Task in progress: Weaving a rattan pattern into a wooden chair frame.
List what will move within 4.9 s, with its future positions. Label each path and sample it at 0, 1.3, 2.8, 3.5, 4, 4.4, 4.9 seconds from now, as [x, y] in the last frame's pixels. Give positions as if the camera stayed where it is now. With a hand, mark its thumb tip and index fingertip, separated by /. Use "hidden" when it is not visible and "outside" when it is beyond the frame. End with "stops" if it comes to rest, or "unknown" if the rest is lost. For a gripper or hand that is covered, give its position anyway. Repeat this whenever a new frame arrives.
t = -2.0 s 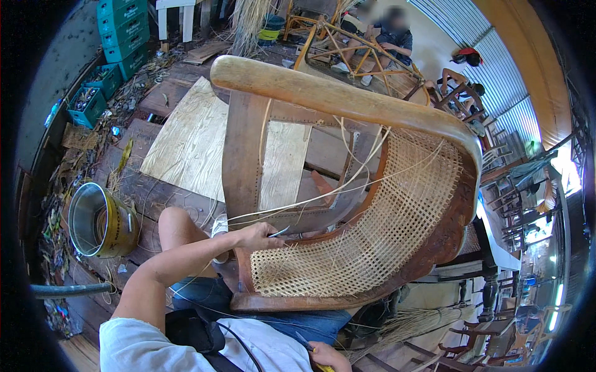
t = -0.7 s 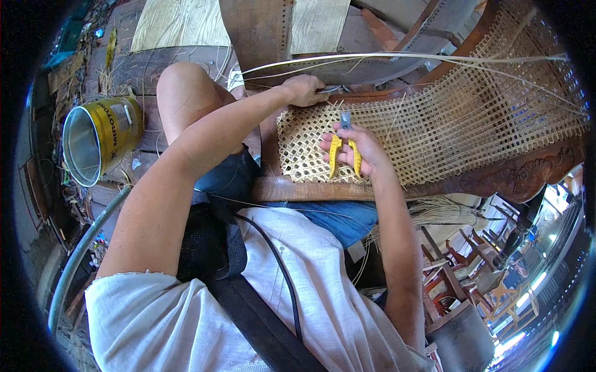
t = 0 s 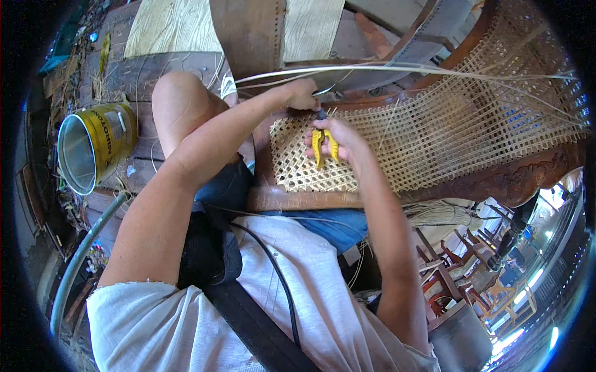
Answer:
yellow-handled cutters: [323, 139] [336, 253] stops
small silver metal weaving tool: [322, 91] [315, 104] [318, 103] [322, 98] [315, 103] stops
left hand: [318, 108]/[313, 101] [318, 114]/[317, 109] [319, 115]/[316, 115] [326, 112]/[319, 103] [316, 120]/[311, 108] [313, 119]/[311, 111] [315, 120]/[311, 114]
right hand: [314, 123]/[309, 130] [353, 135]/[353, 124] [328, 115]/[327, 113] [329, 117]/[327, 117] [325, 123]/[323, 119] stops

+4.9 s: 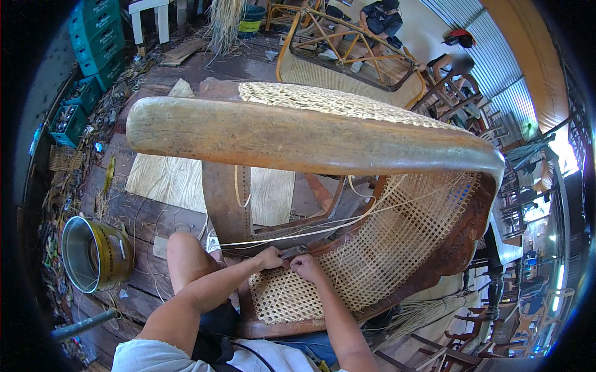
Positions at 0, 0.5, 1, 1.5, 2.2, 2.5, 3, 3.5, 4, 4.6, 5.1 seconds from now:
small silver metal weaving tool: [284, 252] [287, 254] [285, 251] [289, 256] [295, 249] [282, 248] [284, 243] [296, 276] [340, 286] [420, 284] hidden
thin rattan strand: [289, 264] [289, 263] [289, 266] [292, 260] [296, 261] [292, 261] [295, 267] [298, 274] [320, 269] [309, 274] [306, 262]
left hand: [286, 266]/[283, 262] [287, 266]/[282, 261] [286, 263]/[280, 257] [287, 263]/[284, 258] [291, 259]/[287, 255] [283, 256]/[277, 251] [292, 250]/[287, 240] [303, 280]/[305, 277] [306, 268]/[315, 266] [303, 276]/[303, 276] [302, 265]/[306, 264]
right hand: [293, 267]/[293, 265] [293, 266]/[294, 264] [296, 270]/[293, 267] [295, 262]/[297, 257] [302, 265]/[298, 261] [301, 267]/[297, 263] [299, 264]/[301, 260] [303, 267]/[301, 265] [331, 269]/[330, 269] [419, 263]/[417, 266] [325, 371]/[329, 364]

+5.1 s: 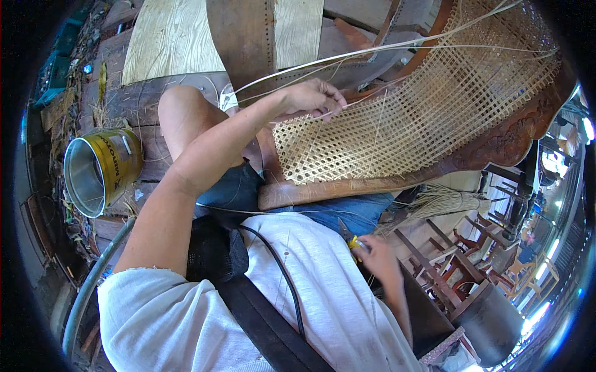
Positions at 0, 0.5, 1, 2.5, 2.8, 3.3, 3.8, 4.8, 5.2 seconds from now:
yellow-handled cutters: [353, 243] [378, 257] [360, 135] [355, 244] stops
small silver metal weaving tool: hidden hidden hidden [394, 249] [373, 152] [348, 117] [342, 112] [354, 125] [347, 126]
thin rattan strand: [345, 107] [351, 107] [344, 87] [331, 107] [329, 107] [332, 110] stops
left hand: [341, 110]/[344, 110] [344, 110]/[346, 112] [334, 87]/[335, 91] [324, 103]/[324, 100] [326, 105]/[323, 103] [327, 105]/[328, 103] [330, 111]/[332, 111] [336, 103]/[336, 104] [336, 101]/[334, 102]
right hand: [357, 249]/[361, 241] [374, 270]/[371, 248] [349, 140]/[347, 127] [392, 226]/[390, 214] [358, 134]/[362, 132] [355, 122]/[353, 119] [347, 120]/[352, 123] [362, 123]/[364, 123] [353, 123]/[356, 120]

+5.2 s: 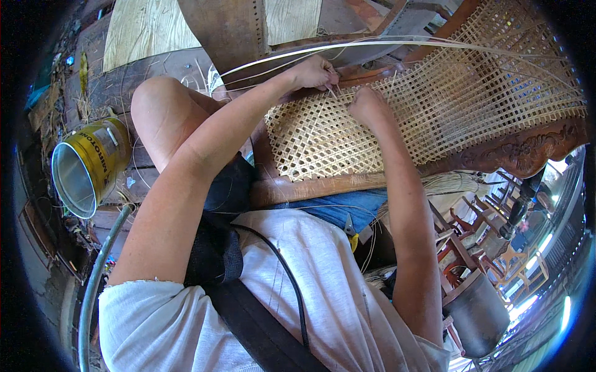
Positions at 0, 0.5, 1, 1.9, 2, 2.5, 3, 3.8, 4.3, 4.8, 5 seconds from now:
small silver metal weaving tool: [349, 109] [353, 107] [370, 114] [363, 110] [362, 114] [358, 112] [400, 122] [367, 113] [365, 114] [404, 127] [408, 137]
thin rattan strand: [334, 93] [333, 93] [352, 104] [342, 93] [341, 94] [343, 97] [373, 115] [352, 98] [352, 103] [376, 116] [379, 103]
left hand: [338, 80]/[335, 81] [332, 86]/[334, 86] [338, 99]/[342, 93] [348, 85]/[346, 89] [342, 86]/[341, 90] [343, 91]/[341, 90] [346, 105]/[348, 101] [357, 93]/[354, 97] [355, 101]/[351, 100] [351, 110]/[351, 103] [332, 75]/[321, 71]
right hand: [356, 107]/[359, 102] [360, 106]/[364, 103] [368, 116]/[390, 119] [365, 112]/[375, 113] [366, 113]/[373, 111] [366, 108]/[367, 104] [400, 126]/[416, 126] [371, 116]/[381, 114] [367, 115]/[376, 109] [405, 125]/[419, 126] [408, 109]/[401, 117]

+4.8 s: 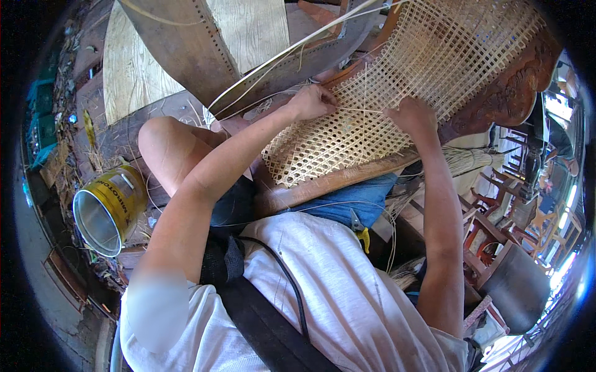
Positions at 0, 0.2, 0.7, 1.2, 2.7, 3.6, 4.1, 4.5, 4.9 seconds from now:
small silver metal weaving tool: [388, 113] [394, 121] [331, 92] [437, 116] [362, 115] [351, 114] [354, 108] [373, 115] [384, 96]
thin rattan strand: [359, 110] [357, 96] [297, 96] [364, 96] [338, 102] [333, 98] [342, 102] [355, 108] [373, 94]
left hand: [333, 111]/[333, 105] [307, 84]/[298, 83] [278, 90]/[268, 89] [294, 87]/[289, 84] [332, 97]/[327, 90] [328, 96]/[332, 93] [344, 104]/[346, 102] [337, 75]/[341, 75] [375, 98]/[371, 101]
right hand: [388, 110]/[404, 108] [384, 93]/[383, 104] [328, 99]/[331, 99] [432, 115]/[431, 112] [369, 120]/[371, 119] [358, 112]/[360, 104] [356, 114]/[367, 106] [379, 116]/[389, 110] [389, 97]/[404, 100]

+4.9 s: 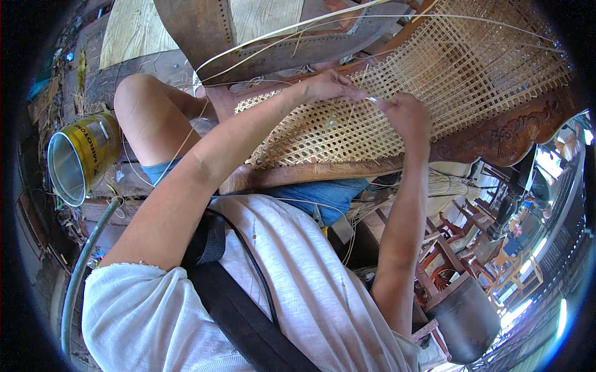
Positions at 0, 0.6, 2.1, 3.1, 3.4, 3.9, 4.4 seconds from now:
small silver metal weaving tool: [375, 101] [346, 113] [353, 116] [368, 113] [361, 123] [374, 124] [386, 126]
thin rattan strand: [365, 97] [335, 99] [340, 106] [360, 108] [350, 116] [352, 114] [355, 112]
left hand: [366, 101]/[362, 103] [333, 95]/[332, 96] [339, 98]/[340, 97] [361, 102]/[358, 103] [355, 107]/[353, 109] [354, 116]/[355, 108] [330, 97]/[327, 81]
right hand: [380, 103]/[394, 111] [351, 112]/[355, 107] [359, 117]/[364, 112] [373, 116]/[384, 117] [371, 121]/[374, 117] [369, 117]/[375, 113] [386, 126]/[393, 131]

